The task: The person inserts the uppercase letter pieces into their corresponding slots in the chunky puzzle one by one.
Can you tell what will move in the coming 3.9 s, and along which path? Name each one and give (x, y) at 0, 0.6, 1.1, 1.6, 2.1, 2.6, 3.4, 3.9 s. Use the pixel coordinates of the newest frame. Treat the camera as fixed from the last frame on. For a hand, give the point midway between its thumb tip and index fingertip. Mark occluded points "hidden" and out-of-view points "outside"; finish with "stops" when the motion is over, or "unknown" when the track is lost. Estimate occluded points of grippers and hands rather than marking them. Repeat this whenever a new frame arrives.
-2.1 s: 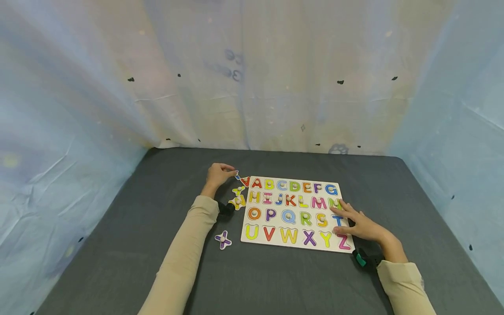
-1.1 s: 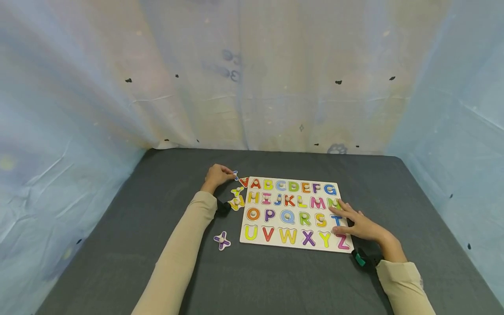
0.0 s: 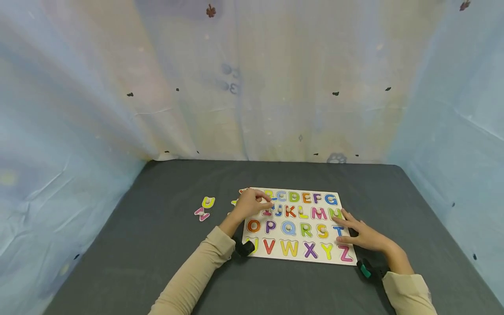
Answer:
blue letter T puzzle piece: (273, 202) (314, 224) (330, 235) (337, 233) stops
left hand: (269, 204) (312, 224) (327, 235) (332, 233) (338, 233) (338, 233) (327, 223) (291, 210)

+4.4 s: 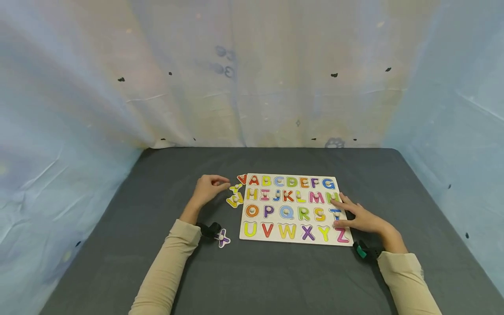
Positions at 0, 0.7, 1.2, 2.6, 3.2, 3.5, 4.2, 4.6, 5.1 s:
yellow-green letter U puzzle piece: hidden (207, 188) (210, 188) (251, 229) stops

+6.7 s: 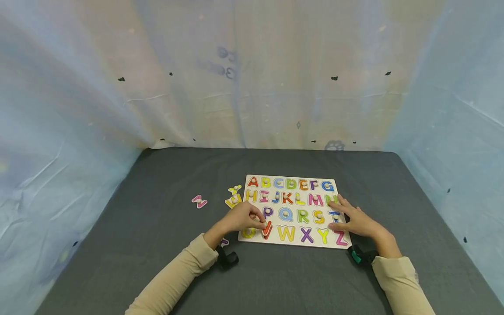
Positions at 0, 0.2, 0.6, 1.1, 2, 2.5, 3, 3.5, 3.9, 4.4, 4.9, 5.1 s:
yellow letter W puzzle piece: (233, 201) (233, 201) (233, 201) (233, 201) (233, 201) (236, 201) (237, 200) (236, 198) (251, 207) (269, 222) (286, 233) (287, 233)
left hand: (262, 227) (263, 232) (261, 232) (261, 231) (240, 205) (231, 202) (231, 204) (231, 201) (246, 210) (265, 226) (281, 235) (283, 236)

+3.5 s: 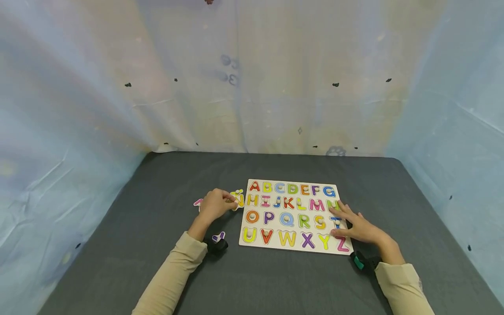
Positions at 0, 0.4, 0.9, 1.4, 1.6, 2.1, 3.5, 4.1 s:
yellow letter W puzzle piece: (238, 202) (252, 211) (270, 226) (287, 238) stops
left hand: (233, 205) (248, 214) (266, 230) (282, 239) (284, 241) (276, 230) (217, 237) (216, 233)

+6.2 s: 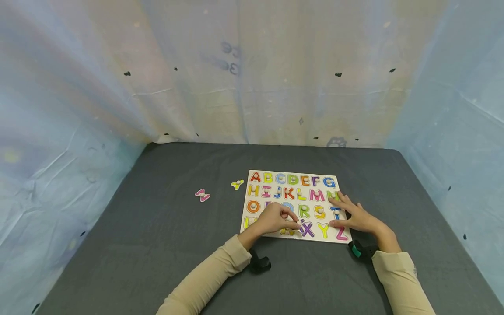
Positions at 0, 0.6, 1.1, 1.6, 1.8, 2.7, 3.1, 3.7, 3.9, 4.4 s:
left hand: (297, 227) (304, 229) (306, 231) (300, 223) (292, 214) (238, 178) (236, 180) stops

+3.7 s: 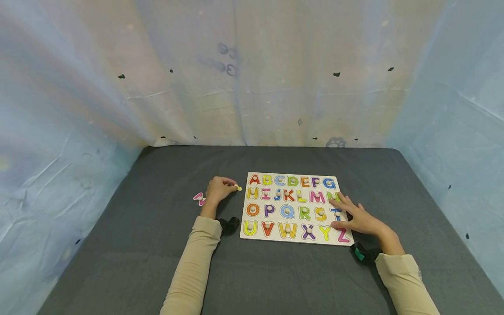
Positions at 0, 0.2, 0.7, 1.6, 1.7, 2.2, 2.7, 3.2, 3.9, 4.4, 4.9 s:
yellow-green letter Y puzzle piece: (237, 187) (238, 187) (240, 184) (275, 199) (282, 204) (304, 218) (321, 230) (325, 233) stops
left hand: (233, 186) (233, 186) (237, 185) (273, 200) (279, 204) (302, 219) (319, 230) (323, 234) (317, 226) (275, 203) (241, 193)

